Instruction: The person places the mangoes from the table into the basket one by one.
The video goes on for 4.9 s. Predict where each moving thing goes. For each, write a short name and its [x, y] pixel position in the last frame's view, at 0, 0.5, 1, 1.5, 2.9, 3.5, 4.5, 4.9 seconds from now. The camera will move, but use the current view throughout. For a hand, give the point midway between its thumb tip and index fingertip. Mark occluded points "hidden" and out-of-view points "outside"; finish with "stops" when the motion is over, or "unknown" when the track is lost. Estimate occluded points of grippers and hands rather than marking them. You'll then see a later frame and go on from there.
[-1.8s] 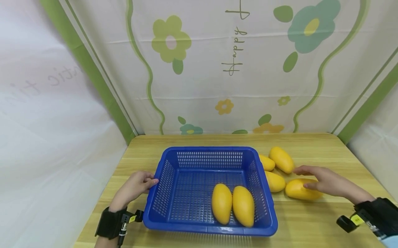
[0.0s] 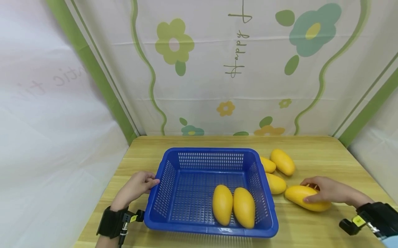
yellow mango: [307, 198] [306, 197] [305, 195] [302, 193] [291, 186] [284, 185] [271, 185] [267, 184]
right hand: [306, 194] [306, 192] [304, 190] [302, 187] [291, 179] [283, 179] [270, 182] [266, 182]

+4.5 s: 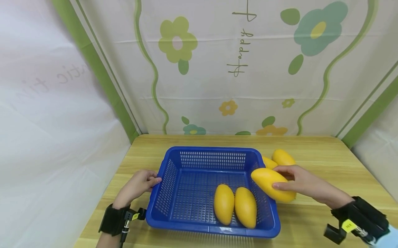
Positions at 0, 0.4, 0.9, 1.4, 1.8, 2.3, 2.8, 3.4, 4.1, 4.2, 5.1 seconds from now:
yellow mango: [274, 185] [269, 185] [263, 184] [256, 184] [252, 183] [247, 183] [241, 183] [233, 182] [222, 182] [220, 182] [206, 188]
right hand: [273, 182] [268, 182] [261, 182] [254, 183] [250, 182] [243, 180] [238, 181] [229, 180] [217, 181] [215, 181] [200, 189]

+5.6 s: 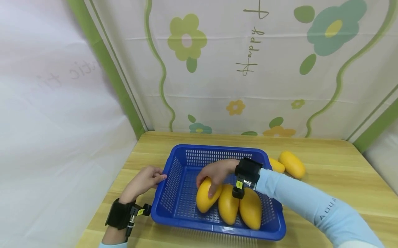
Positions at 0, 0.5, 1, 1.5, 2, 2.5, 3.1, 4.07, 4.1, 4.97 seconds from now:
yellow mango: [208, 195] [203, 198] [204, 203] stops
right hand: [204, 197] [198, 200] [199, 205] [199, 203] [206, 178] [227, 162] [261, 154] [275, 180] [276, 181] [271, 187]

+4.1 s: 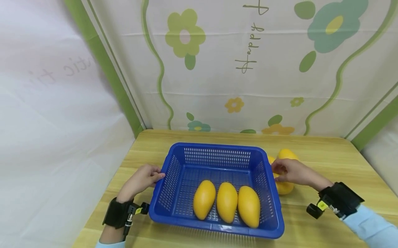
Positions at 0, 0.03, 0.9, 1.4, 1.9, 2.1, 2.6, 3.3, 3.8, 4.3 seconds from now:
yellow mango: [284, 187] [284, 187] [284, 190] [285, 187] [286, 183] [287, 183] [290, 181] [291, 175] [285, 174] [277, 173]
right hand: [274, 179] [275, 179] [270, 185] [278, 181] [281, 178] [284, 177] [291, 173] [289, 169] [284, 168] [274, 169]

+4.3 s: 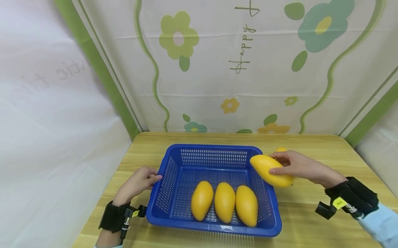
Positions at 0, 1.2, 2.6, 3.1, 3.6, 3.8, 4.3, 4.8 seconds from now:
yellow mango: [272, 171] [255, 168] [235, 167] [229, 168] [224, 167] [222, 167] [217, 167] [211, 169]
right hand: [270, 167] [253, 166] [230, 164] [225, 164] [220, 165] [218, 165] [213, 166] [207, 168]

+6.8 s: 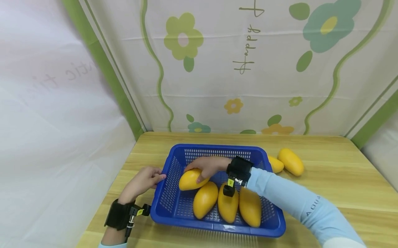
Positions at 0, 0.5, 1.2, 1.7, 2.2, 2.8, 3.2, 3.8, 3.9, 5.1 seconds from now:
yellow mango: [193, 179] [189, 186] [184, 199] stops
right hand: [189, 179] [184, 187] [181, 195] [186, 185] [207, 170] [220, 161] [230, 159] [241, 155] [244, 153] [264, 146]

